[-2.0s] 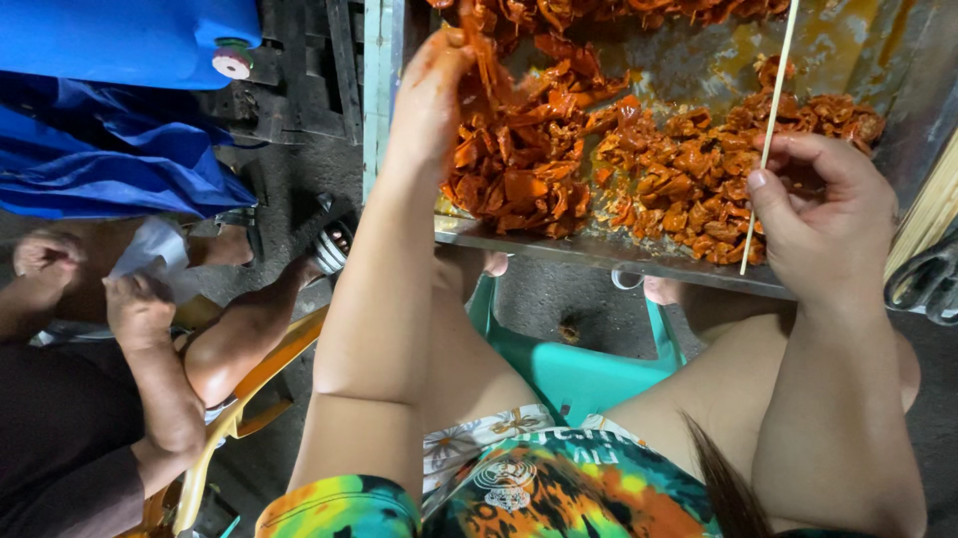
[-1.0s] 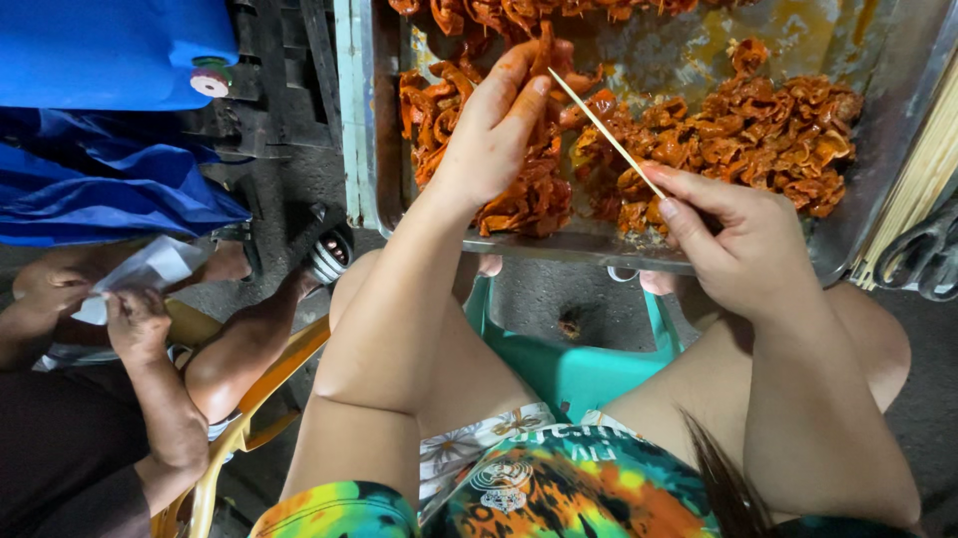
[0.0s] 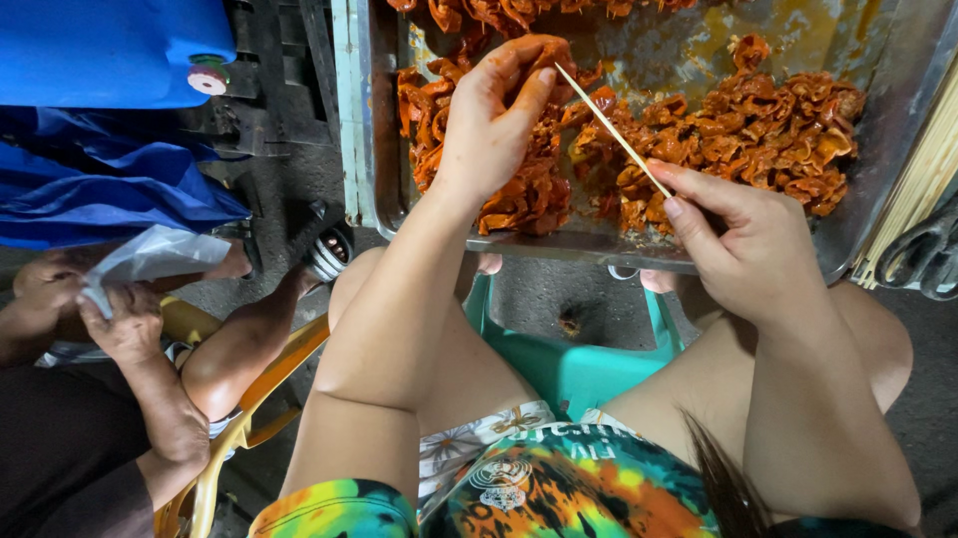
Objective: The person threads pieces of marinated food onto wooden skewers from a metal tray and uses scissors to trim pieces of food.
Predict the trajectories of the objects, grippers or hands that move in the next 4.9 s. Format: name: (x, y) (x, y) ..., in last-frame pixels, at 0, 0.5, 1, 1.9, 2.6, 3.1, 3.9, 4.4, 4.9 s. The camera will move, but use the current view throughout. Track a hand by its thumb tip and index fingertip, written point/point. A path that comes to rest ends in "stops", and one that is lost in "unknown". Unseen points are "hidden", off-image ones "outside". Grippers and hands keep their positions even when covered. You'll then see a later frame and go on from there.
wooden skewer: (620, 138) (620, 137) (685, 130) (794, 117) (715, 141) (717, 135) (717, 127) (721, 107) (765, 105)
orange marinated meat strip: (551, 60) (574, 64) (634, 60) (741, 60) (667, 96) (678, 87) (684, 81) (706, 90) hidden
folded marinated meat piece: hidden hidden hidden (660, 45) (644, 40) (653, 45) (680, 54) (701, 72) (745, 59)
left hand: (550, 73)/(561, 44) (558, 98)/(578, 43) (616, 114)/(620, 29) (657, 29)/(668, 8) (638, 40)/(636, 12) (631, 34)/(650, 23) (648, 82)/(693, 17) (673, 91)/(717, 34) (625, 96)/(662, 68)
right hand: (672, 206)/(662, 166) (673, 205)/(662, 165) (724, 189)/(722, 148) (841, 200)/(833, 157) (773, 218)/(760, 176) (776, 214)/(762, 173) (772, 210)/(770, 170) (766, 195)/(774, 154) (795, 190)/(815, 152)

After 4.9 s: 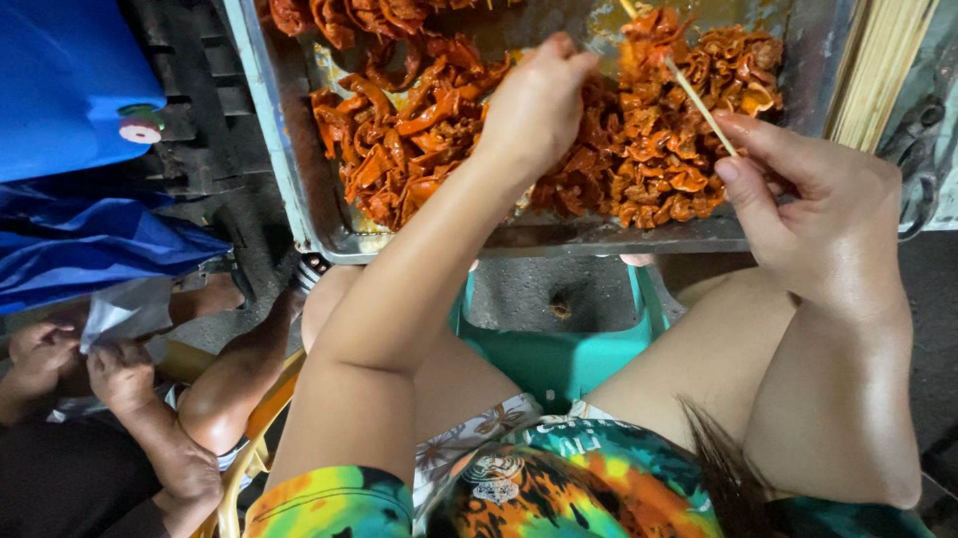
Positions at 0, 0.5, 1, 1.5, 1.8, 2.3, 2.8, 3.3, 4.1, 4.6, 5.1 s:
wooden skewer: (681, 81) (738, 67) (746, 72) (766, 55) (792, 43) (788, 41) (802, 35) (798, 38) (834, 27) (845, 37) (851, 38)
folded marinated meat piece: (653, 37) (712, 21) (720, 17) (738, 13) hidden hidden hidden hidden hidden hidden hidden
small marinated meat piece: hidden hidden hidden hidden hidden hidden hidden hidden hidden (675, 62) (643, 54)
left hand: (564, 85)/(595, 53) (611, 95)/(627, 70) (588, 53)/(590, 30) (609, 119)/(616, 96) (651, 50)/(666, 32) (616, 33)/(622, 12) (653, 92)/(638, 72) (645, 40)/outside (656, 83)/(668, 41) (658, 62)/(658, 47) (645, 50)/(656, 32)
right hand: (725, 162)/(738, 121) (775, 153)/(787, 110) (782, 159)/(791, 112) (795, 142)/(804, 98) (812, 135)/(826, 92) (811, 136)/(820, 89) (818, 129)/(830, 87) (813, 130)/(824, 85) (837, 104)/(848, 56) (839, 100)/(856, 53) (843, 90)/(862, 38)

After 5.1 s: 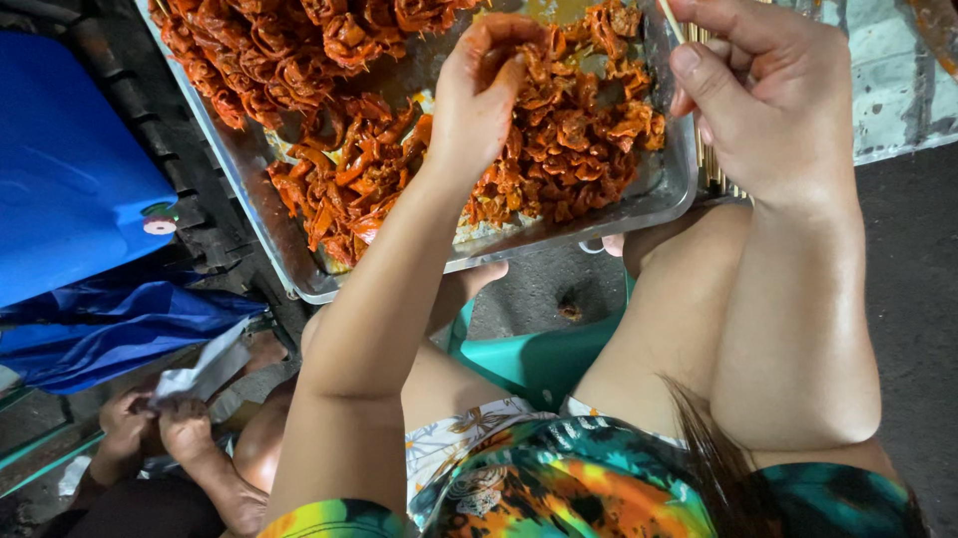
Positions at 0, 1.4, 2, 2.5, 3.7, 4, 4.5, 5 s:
wooden skewer: (665, 6) (597, 38) (592, 47) (603, 16) (592, 32) (549, 30) (519, 55) (549, 58)
folded marinated meat piece: hidden (569, 14) (564, 31) outside (573, 15) (573, 43) (517, 49) (550, 59)
small marinated meat piece: (530, 60) outside (537, 2) outside (556, 3) hidden hidden hidden
curled marinated meat piece: hidden hidden hidden hidden outside (527, 25) (488, 21) (529, 41)
left hand: (530, 55)/(534, 38) (485, 4)/outside (519, 28)/outside (536, 34)/(550, 5) (516, 18)/outside (525, 45)/outside (466, 34)/(477, 1) (407, 86)/(405, 64)
right hand: (677, 53)/(675, 3) (687, 117)/(666, 78) (681, 115)/(661, 82) (688, 95)/(675, 59) (675, 96)/(665, 65) (631, 91)/(628, 81) (604, 110)/(589, 103) (598, 100)/(592, 90)

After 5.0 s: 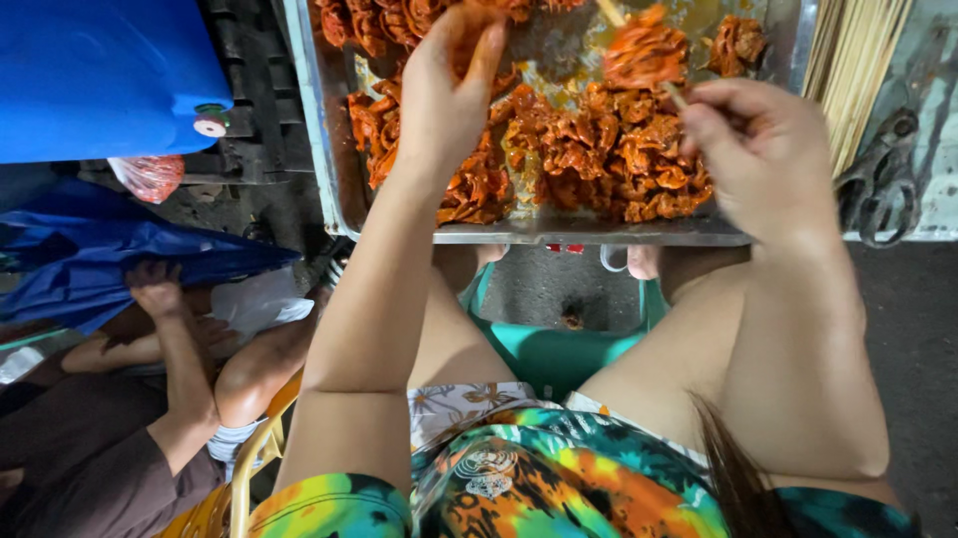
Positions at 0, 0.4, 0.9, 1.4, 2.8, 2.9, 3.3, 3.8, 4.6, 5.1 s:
wooden skewer: (654, 63) (680, 56) (662, 66) (656, 75) (572, 106) (608, 92) (758, 32) (685, 73) (632, 117) (623, 114)
folded marinated meat piece: (654, 64) (679, 61) (663, 73) (657, 82) (609, 123) (647, 116) (779, 68) (725, 112) (673, 138) (667, 137)
curled marinated meat piece: (641, 42) (665, 40) (648, 55) (642, 65) (589, 112) (627, 101) (763, 47) (706, 93) (652, 124) (644, 124)
long orange marinated meat strip: hidden hidden hidden hidden (518, 77) (545, 60) (584, 51) (629, 41) (576, 88) (571, 82)
ruffled marinated meat piece: hidden hidden hidden hidden hidden hidden (572, 134) (554, 78) (535, 45) (544, 47)
left hand: (507, 50)/(509, 30) (488, 120)/(486, 108) (449, 152)/(455, 143) (453, 121)/(445, 110) (519, 97)/(512, 40) (542, 90)/(524, 27) (580, 139)/(578, 114) (540, 84)/(543, 66) (512, 59)/(515, 38) (531, 73)/(538, 41)
right hand: (687, 114)/(682, 105) (714, 107)/(710, 97) (700, 118)/(698, 109) (700, 126)/(699, 117) (656, 162)/(651, 139) (700, 154)/(692, 134) (818, 125)/(822, 104) (775, 155)/(771, 134) (722, 175)/(712, 149) (708, 175)/(701, 150)

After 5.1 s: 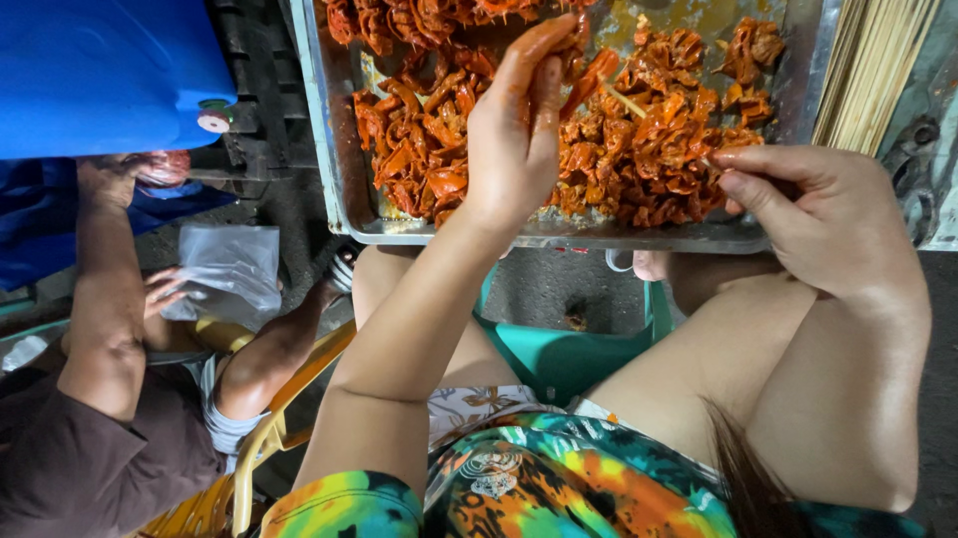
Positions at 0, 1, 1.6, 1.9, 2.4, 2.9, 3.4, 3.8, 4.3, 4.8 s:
wooden skewer: (644, 115) (640, 116) (634, 130) (644, 129) (650, 128) (693, 67) (660, 86) (635, 101) (590, 136) (596, 127)
folded marinated meat piece: (689, 140) (683, 145) (682, 156) (691, 155) (696, 159) (734, 110) (698, 122) (678, 129) (633, 158) (640, 153)
long orange marinated meat strip: (591, 81) (587, 75) (583, 99) (592, 94) hidden hidden hidden hidden hidden hidden
ruffled marinated meat piece: (569, 45) (555, 43) (552, 71) (563, 67) (593, 78) (680, 62) (650, 77) (624, 96) (579, 127) (582, 120)
short orange marinated meat strip: hidden hidden hidden hidden hidden hidden hidden (432, 125) (501, 108) (512, 72)
left hand: (554, 71)/(563, 39) (528, 67)/(526, 42) (516, 60)/(525, 48) (527, 68)/(534, 55) (575, 80)/(584, 63) (447, 120)/(451, 90) (420, 98)/(393, 98) (423, 104)/(433, 102) (484, 91)/(514, 66) (497, 79)/(514, 42)
right hand: (730, 180)/(724, 155) (723, 175)/(717, 152) (730, 187)/(728, 163) (735, 190)/(734, 165) (731, 183)/(728, 162) (769, 153)/(769, 130) (747, 157)/(741, 140) (723, 169)/(713, 146) (682, 191)/(671, 166) (687, 183)/(675, 159)

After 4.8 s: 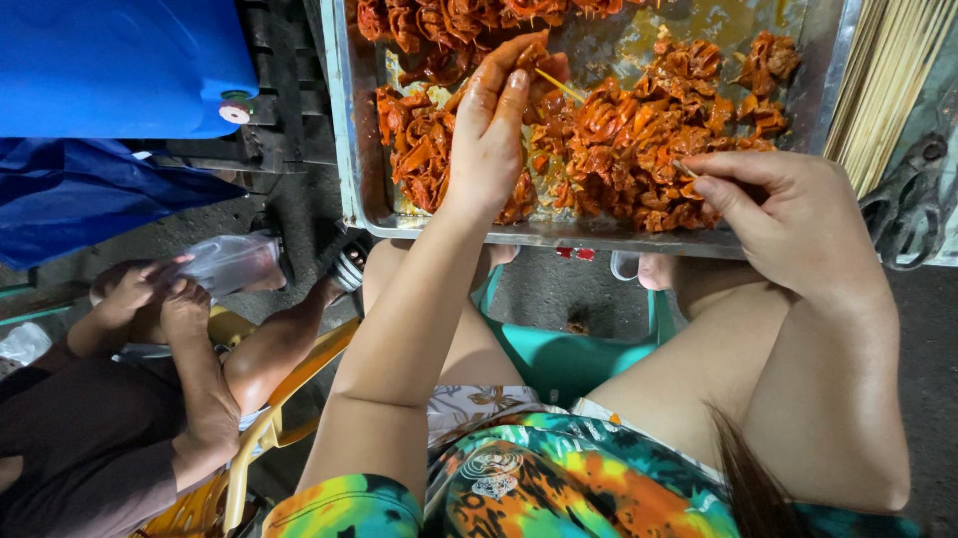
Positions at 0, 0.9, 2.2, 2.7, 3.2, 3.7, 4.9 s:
wooden skewer: (617, 124) (689, 87) (668, 116) (639, 146) (639, 141) (644, 143) (647, 123)
folded marinated meat piece: (659, 152) (724, 127) (708, 149) (686, 171) (680, 164) (689, 167) (682, 158)
ruffled marinated meat piece: (603, 117) (678, 76) (652, 106) (630, 142) (627, 133) (631, 136) (629, 111)
short orange marinated meat strip: (536, 66) (641, 49) (616, 87) (595, 118) (598, 103) (597, 107) (611, 97)
brownish marinated meat chunk: hidden hidden (561, 103) (540, 80) (556, 87) (559, 84) (589, 80)
left hand: (521, 72)/(540, 36) (547, 130)/(547, 89) (538, 99)/(557, 75) (534, 87)/(535, 50) (553, 93)/(548, 67) (534, 85)/(544, 51) (556, 84)/(561, 62)
right hand: (705, 184)/(694, 159) (769, 167)/(763, 145) (752, 186)/(744, 159) (740, 206)/(731, 180) (730, 199)/(725, 174) (740, 202)/(734, 177) (728, 192)/(720, 170)

